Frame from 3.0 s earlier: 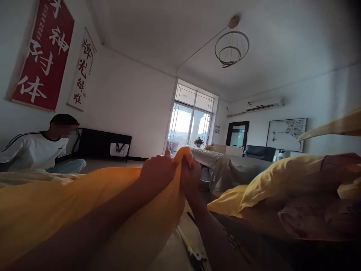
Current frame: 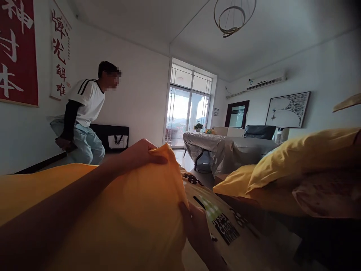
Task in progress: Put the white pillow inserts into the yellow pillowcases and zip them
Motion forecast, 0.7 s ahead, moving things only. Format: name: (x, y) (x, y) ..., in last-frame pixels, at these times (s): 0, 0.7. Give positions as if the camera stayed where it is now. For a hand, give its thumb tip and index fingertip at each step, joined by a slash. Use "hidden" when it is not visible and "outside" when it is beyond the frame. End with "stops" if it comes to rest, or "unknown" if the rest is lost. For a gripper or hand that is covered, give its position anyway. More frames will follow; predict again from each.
left hand: (168, 161)/(155, 165) (177, 161)/(163, 166)
right hand: (178, 201)/(181, 220) (168, 205)/(167, 214)

